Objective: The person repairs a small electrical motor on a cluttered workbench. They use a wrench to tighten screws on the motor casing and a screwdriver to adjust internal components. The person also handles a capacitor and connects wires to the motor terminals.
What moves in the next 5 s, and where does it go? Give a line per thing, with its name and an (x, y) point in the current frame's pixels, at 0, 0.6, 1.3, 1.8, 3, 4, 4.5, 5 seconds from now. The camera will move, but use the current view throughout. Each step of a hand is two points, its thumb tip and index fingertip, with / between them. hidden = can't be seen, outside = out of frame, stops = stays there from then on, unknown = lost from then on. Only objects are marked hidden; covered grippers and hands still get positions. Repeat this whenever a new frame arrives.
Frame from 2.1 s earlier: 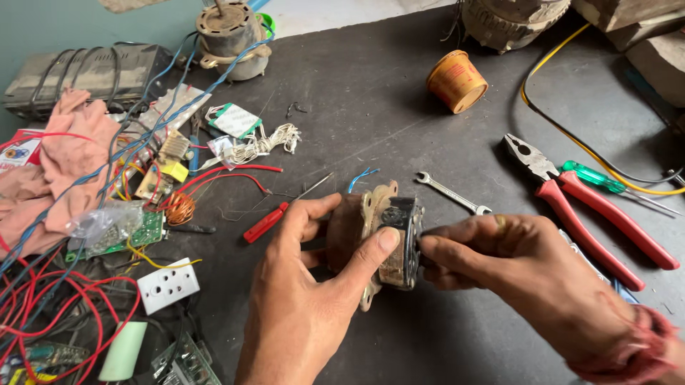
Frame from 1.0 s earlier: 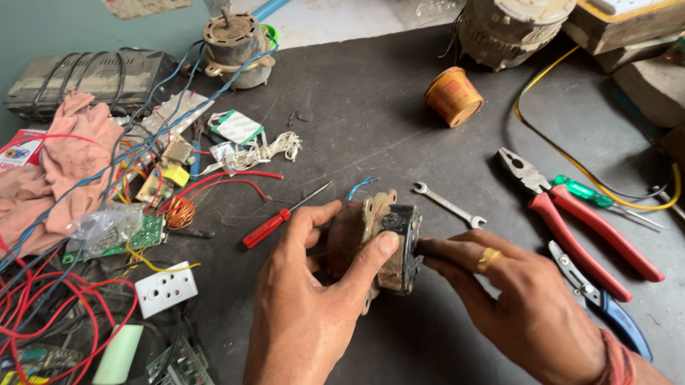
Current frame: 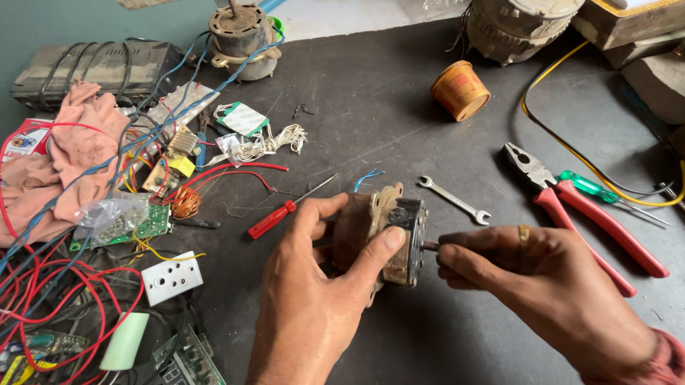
right hand: (452, 255)/(444, 245) (453, 267)/(445, 248) (449, 248)/(452, 265) (492, 217)/(476, 270) (453, 252)/(451, 245) (449, 246)/(447, 260) (490, 198)/(482, 284) (442, 245)/(444, 257)

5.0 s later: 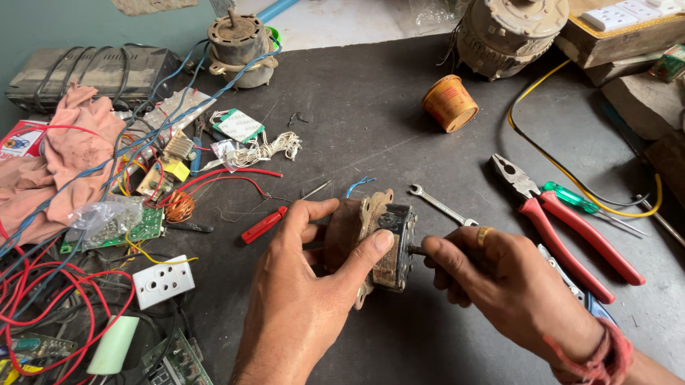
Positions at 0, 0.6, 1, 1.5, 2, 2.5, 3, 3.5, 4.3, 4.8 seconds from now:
right hand: (433, 252)/(435, 263) (497, 200)/(478, 289) (427, 255)/(426, 257) (501, 201)/(480, 295) (435, 257)/(427, 247) (441, 258)/(436, 251) (435, 264)/(439, 255) (430, 262)/(438, 258) (433, 270)/(431, 249) (438, 263)/(440, 254)

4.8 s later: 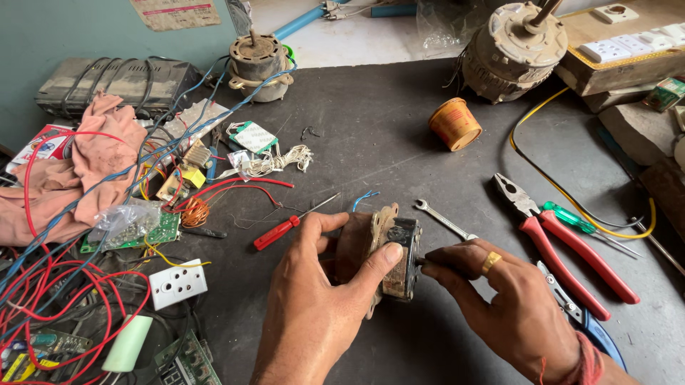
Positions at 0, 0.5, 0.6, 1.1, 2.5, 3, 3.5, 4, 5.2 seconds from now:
left hand: (396, 249)/(348, 228) (396, 249)/(348, 228) (397, 249)/(352, 230) (398, 245)/(348, 226) (435, 331)/(377, 189) (426, 316)/(373, 209) (429, 312)/(371, 201) (429, 318)/(369, 205) (426, 318)/(364, 208)
right hand: (441, 276)/(443, 267) (430, 283)/(432, 271) (435, 281)/(434, 261) (435, 256)/(445, 280) (448, 282)/(439, 259) (448, 265)/(438, 263) (442, 267)/(435, 259) (442, 269)/(434, 254) (439, 265)/(443, 265)

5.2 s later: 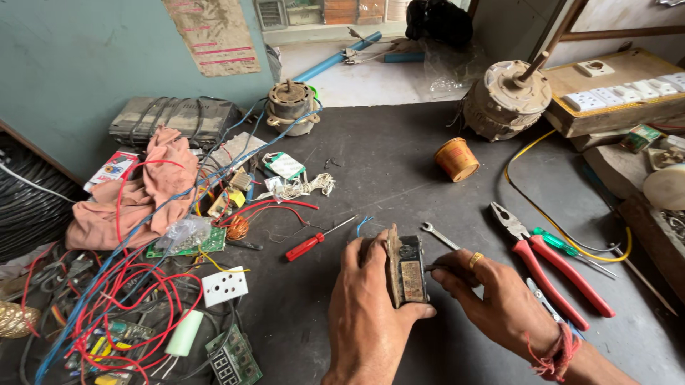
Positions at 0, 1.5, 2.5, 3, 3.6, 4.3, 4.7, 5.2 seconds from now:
small rusty electric motor with black end: (394, 268) (395, 268) (412, 233) stops
pale green cylindrical capacitor with white leads: (184, 333) (102, 206) (382, 279) (394, 293) (403, 296) (394, 292) stops
left hand: (431, 312)/(383, 224) (118, 228)/(116, 205) (394, 291)/(376, 272) (409, 291)/(390, 293) (429, 292)/(425, 299) (416, 284)/(421, 292) (425, 283)/(428, 293) (415, 270)/(420, 284)
right hand: (442, 274)/(446, 276) (420, 269)/(422, 232) (439, 226)/(434, 198) (447, 280)/(451, 244) (444, 315)/(444, 316) (444, 328)/(451, 342) (437, 321)/(439, 327) (422, 356)/(423, 351)

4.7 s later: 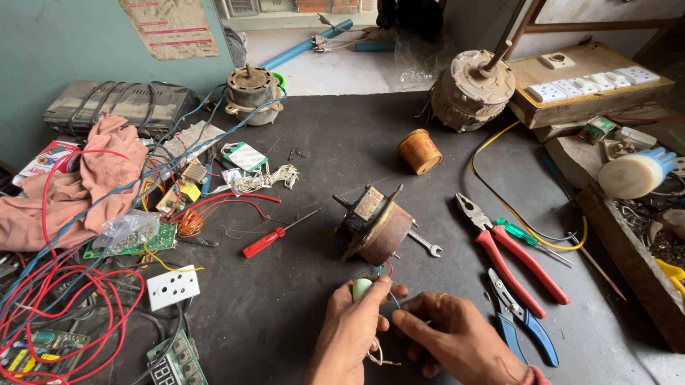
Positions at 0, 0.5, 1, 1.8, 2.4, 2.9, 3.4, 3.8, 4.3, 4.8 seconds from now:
pale green cylindrical capacitor with white leads: (362, 290) (358, 288) (338, 316) hidden hidden hidden hidden hidden (356, 374) (361, 358)
left hand: (387, 279)/(392, 288) (377, 265)/(383, 279) (382, 305)/(356, 310) (367, 297)/(344, 299) (369, 334)/(362, 324) (377, 319)/(372, 314) (388, 305)/(384, 295) (392, 303)/(387, 300) (395, 288)/(392, 285) (394, 285)/(392, 277)
right hand: (400, 318)/(404, 323) (383, 354)/(385, 349) (411, 327)/(405, 325) (392, 325)/(387, 347) (404, 305)/(409, 311) (411, 293)/(407, 291) (408, 307)/(409, 297) (401, 310)/(393, 297) (412, 302)/(400, 297) (411, 307)/(407, 291)

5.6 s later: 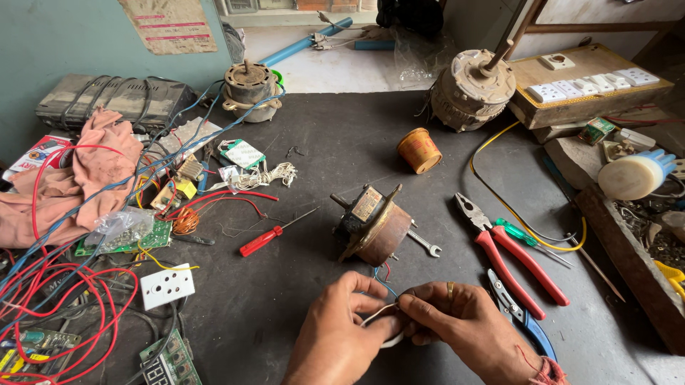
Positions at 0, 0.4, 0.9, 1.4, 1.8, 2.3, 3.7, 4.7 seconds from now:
pale green cylindrical capacitor with white leads: hidden hidden hidden hidden hidden hidden (353, 356) (332, 324)
left hand: (403, 316)/(376, 291) (405, 313)/(386, 304) (391, 291)/(384, 296) (390, 289)/(388, 298) (390, 288)/(388, 295) (392, 286)/(393, 295) (390, 284)/(394, 294) (366, 340)/(360, 324)
right hand: (406, 299)/(397, 308) (404, 307)/(392, 311) (408, 307)/(395, 310) (403, 320)/(409, 294) (409, 311)/(401, 293) (409, 309)/(409, 285) (408, 317)/(409, 287) (397, 288)/(400, 315)

